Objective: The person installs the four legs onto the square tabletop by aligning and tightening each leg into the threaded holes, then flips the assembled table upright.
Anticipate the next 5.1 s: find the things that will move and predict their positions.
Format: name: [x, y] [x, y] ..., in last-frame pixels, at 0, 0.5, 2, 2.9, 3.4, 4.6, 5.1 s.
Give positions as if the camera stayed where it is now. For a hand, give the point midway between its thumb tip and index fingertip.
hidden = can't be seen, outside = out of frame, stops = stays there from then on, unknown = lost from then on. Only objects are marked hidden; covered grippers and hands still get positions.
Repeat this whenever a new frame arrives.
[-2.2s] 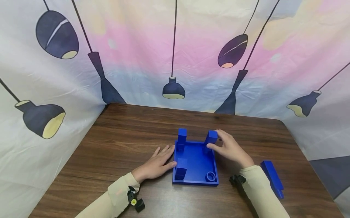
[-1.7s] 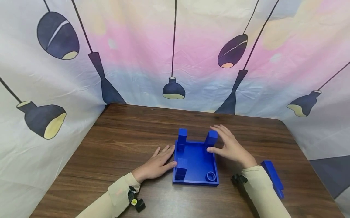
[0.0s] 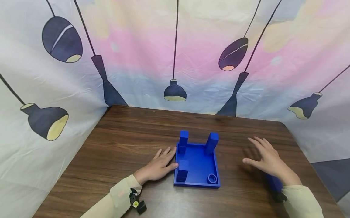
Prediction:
blue square table leg: [275, 183] [275, 183] [275, 183] [274, 182] [273, 183] [259, 170] [251, 166]
right hand: [242, 150] [244, 151] [254, 163] [259, 170] [259, 173] [249, 161] [244, 160]

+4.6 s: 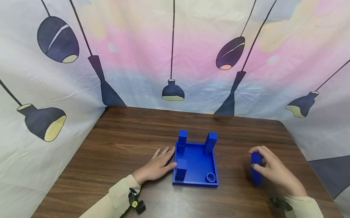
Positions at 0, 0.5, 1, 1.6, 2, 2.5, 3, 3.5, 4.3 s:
blue square table leg: [256, 168] [249, 165] [242, 162] [231, 163] [223, 165] [218, 169] stops
right hand: [247, 160] [242, 159] [236, 158] [227, 160] [220, 163] [213, 166] [212, 169] [211, 171] [214, 170]

